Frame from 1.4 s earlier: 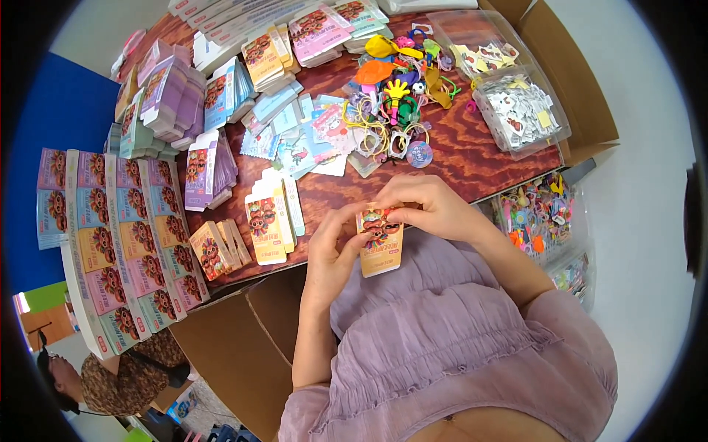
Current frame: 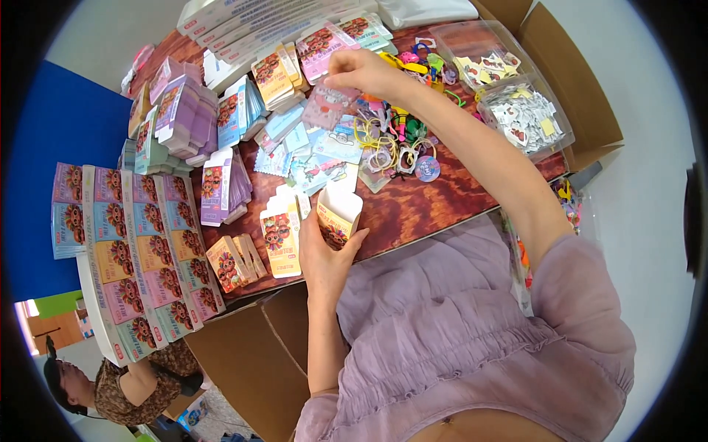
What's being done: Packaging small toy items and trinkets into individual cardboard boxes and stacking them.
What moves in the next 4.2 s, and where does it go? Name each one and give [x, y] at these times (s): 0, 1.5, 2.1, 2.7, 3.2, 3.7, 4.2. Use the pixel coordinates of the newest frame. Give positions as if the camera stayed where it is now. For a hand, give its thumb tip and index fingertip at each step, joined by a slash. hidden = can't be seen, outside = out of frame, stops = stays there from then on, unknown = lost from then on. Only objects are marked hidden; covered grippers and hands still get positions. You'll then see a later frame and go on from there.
yellow printed cardboard box: [336, 221] [331, 225] [341, 222] [364, 221] [384, 217] [389, 221] [402, 205]
pink cartoon packet: [327, 105] [336, 215] [346, 213] [370, 212] [391, 210] [404, 203] [416, 195]
round blue pendant on a yellow cord: [427, 168] hidden [430, 171] [427, 169] [435, 184] [410, 216] hidden
left hand: [359, 232]/[317, 208] [358, 236]/[316, 208] [369, 233]/[327, 203] [387, 238]/[348, 203] [397, 237]/[364, 201] [402, 237]/[375, 199] [416, 222]/[388, 183]
right hand: [323, 85]/[330, 85] [406, 174]/[409, 173] [475, 108]/[470, 108] [421, 179]/[437, 156] [437, 187]/[426, 156] [406, 204]/[406, 185] [432, 186]/[432, 181]

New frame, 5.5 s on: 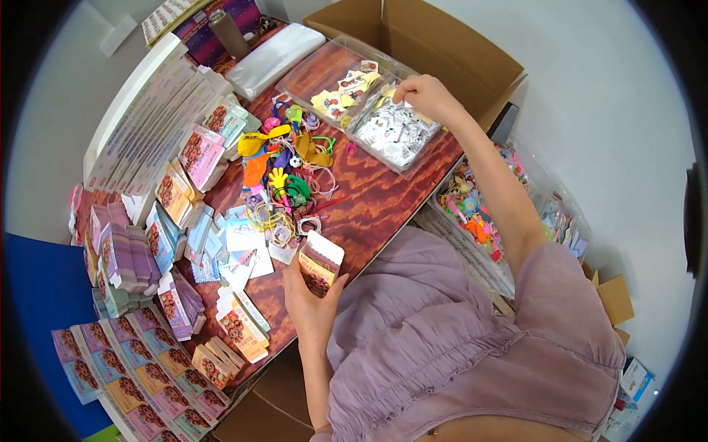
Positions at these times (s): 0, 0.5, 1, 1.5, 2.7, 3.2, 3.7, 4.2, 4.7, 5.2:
yellow printed cardboard box: [319, 267] [324, 267] [325, 266] [325, 265] [329, 263] [325, 265] [323, 267] [319, 270] [319, 273] [308, 277]
small bunch of stickers: hidden [412, 95] [425, 104] [422, 102] [413, 119] [424, 105] [425, 96] [390, 101] [341, 176] [290, 262]
left hand: [342, 278]/[301, 251] [347, 278]/[304, 250] [347, 279]/[304, 247] [347, 279]/[305, 249] [349, 277]/[307, 248] [347, 280]/[302, 251] [345, 281]/[298, 253] [343, 279]/[298, 256] [338, 275]/[294, 261] [331, 274]/[283, 267]
right hand: [403, 100]/[395, 99] [403, 100]/[405, 97] [411, 96]/[411, 95] [410, 88]/[408, 87] [402, 114]/[406, 110] [408, 93]/[405, 94] [411, 83]/[408, 85] [388, 93]/[398, 102] [317, 256]/[316, 247] [300, 262]/[281, 250]

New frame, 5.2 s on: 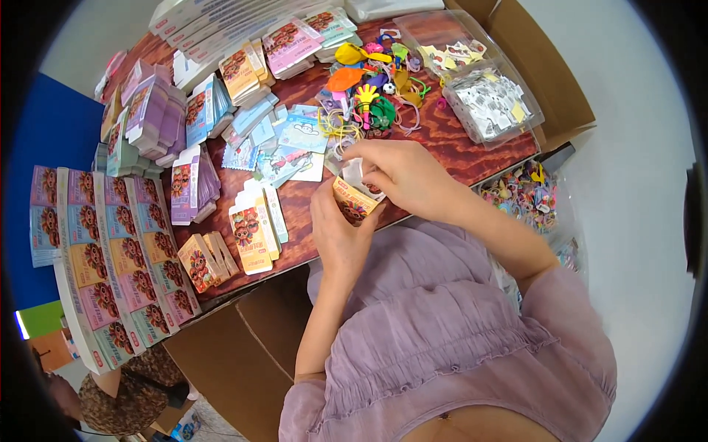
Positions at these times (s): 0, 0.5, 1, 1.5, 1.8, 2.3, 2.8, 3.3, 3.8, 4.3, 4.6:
yellow printed cardboard box: [355, 201] [347, 201] [340, 205] [365, 196] [372, 210] [369, 223] [368, 226] [339, 249] [262, 283] [200, 265] [197, 264]
left hand: [378, 208]/[335, 179] [374, 203]/[324, 177] [364, 204]/[322, 183] [363, 211]/[333, 181] [356, 222]/[340, 187] [352, 229]/[335, 194] [353, 234]/[333, 195] [320, 251]/[316, 226] [240, 273]/[232, 260] [179, 255]/[161, 249] [128, 302]/[102, 282]
right hand: [365, 177]/[351, 158] [363, 183]/[359, 169] [356, 207]/[346, 188] [373, 167]/[372, 148] [379, 177]/[371, 171] [365, 195]/[368, 196] [374, 209]/[364, 200] [341, 229]/[332, 224] [254, 261]/[251, 255] [265, 239]/[242, 212] [264, 219]/[244, 189]

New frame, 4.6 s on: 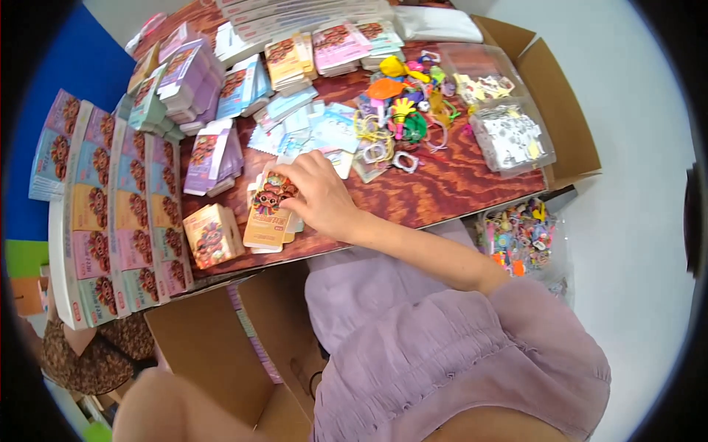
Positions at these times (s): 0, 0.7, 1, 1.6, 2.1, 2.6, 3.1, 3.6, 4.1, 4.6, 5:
yellow printed cardboard box: [271, 208] [372, 181] [386, 239] [370, 217] [371, 234] [376, 245] [353, 227] [310, 216] [326, 211] [359, 218] [348, 215]
light blue cartoon packet: [335, 128] [335, 128] [335, 128] [335, 128] [335, 128] [335, 128] [335, 128] [335, 128] [347, 120] [376, 194] [357, 205]
left hand: [132, 256]/[104, 230] [372, 233]/[301, 153] [396, 257]/[398, 223] [351, 223]/[345, 200] [358, 238]/[344, 208] [365, 245]/[349, 208] [334, 233]/[317, 193] [341, 234]/[299, 205] [344, 229]/[305, 199] [366, 238]/[342, 193] [362, 236]/[329, 197]
right hand: [286, 207]/[275, 172] [403, 182]/[416, 171] [395, 229]/[397, 218] [386, 196]/[378, 183] [382, 212]/[373, 197] [377, 215]/[375, 213] [376, 197]/[368, 191] [347, 154]/[348, 134] [365, 125]/[368, 121] [370, 204]/[366, 187] [423, 129]/[423, 133]

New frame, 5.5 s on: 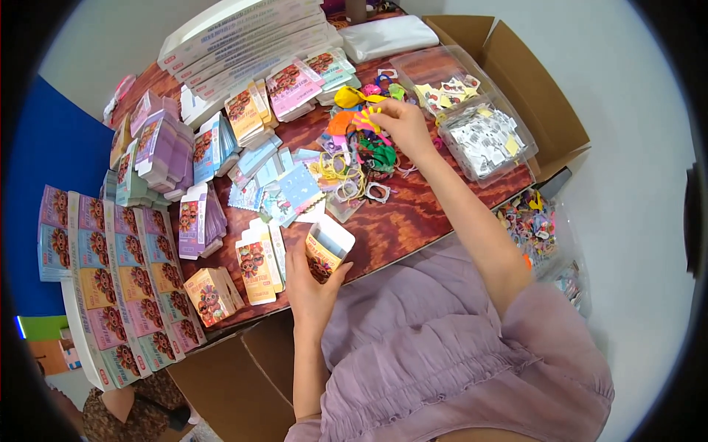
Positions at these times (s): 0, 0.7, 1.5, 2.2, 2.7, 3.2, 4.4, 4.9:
yellow printed cardboard box: [326, 251] [308, 255] [327, 254] [336, 252] [352, 251] [355, 253] [343, 240] [338, 242]
light blue cartoon packet: [329, 240] [312, 246] [331, 245] [341, 242] hidden hidden [356, 231] [351, 233]
yellow hand clapper toy with pink handle: [368, 118] [409, 159] [419, 179] [395, 196] [371, 214] [360, 229] hidden hidden
left hand: [347, 266]/[305, 239] [333, 269]/[291, 239] [350, 271]/[310, 237] [357, 269]/[318, 236] [372, 261]/[338, 232] [375, 261]/[339, 233] [366, 257]/[333, 227] [361, 260]/[328, 229]
right hand: [370, 113]/[374, 116] [407, 163]/[400, 152] [410, 183]/[413, 180] [430, 170]/[426, 160] [359, 231]/[354, 218] [372, 229]/[371, 217] [507, 149]/[510, 148] [502, 138]/[502, 139]

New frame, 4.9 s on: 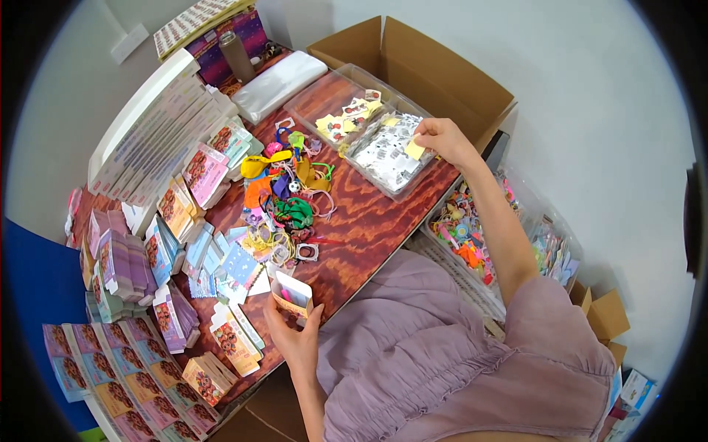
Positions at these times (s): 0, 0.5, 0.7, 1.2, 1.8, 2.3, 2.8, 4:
yellow printed cardboard box: [292, 299] [298, 295] [301, 295] [381, 267] [370, 175] [362, 183] [352, 205] [285, 318]
light blue cartoon packet: [293, 293] [300, 289] [302, 288] [389, 261] hidden hidden hidden hidden
small yellow and white stickers: [415, 148] [429, 137] [428, 135] [417, 141] [405, 148] [429, 138] [427, 144] [265, 304]
left hand: [319, 308]/[279, 291] [324, 305]/[283, 286] [327, 304]/[285, 285] [399, 301]/[373, 242] [388, 178]/[372, 153] [382, 190]/[362, 160] [374, 228]/[342, 192] [307, 314]/[260, 310]
right hand: [415, 140]/[415, 140] [430, 136]/[414, 118] [432, 137]/[415, 110] [378, 242]/[351, 207] [399, 154]/[402, 144] [418, 128]/[419, 134] [411, 133]/[415, 137] [275, 306]/[256, 297]

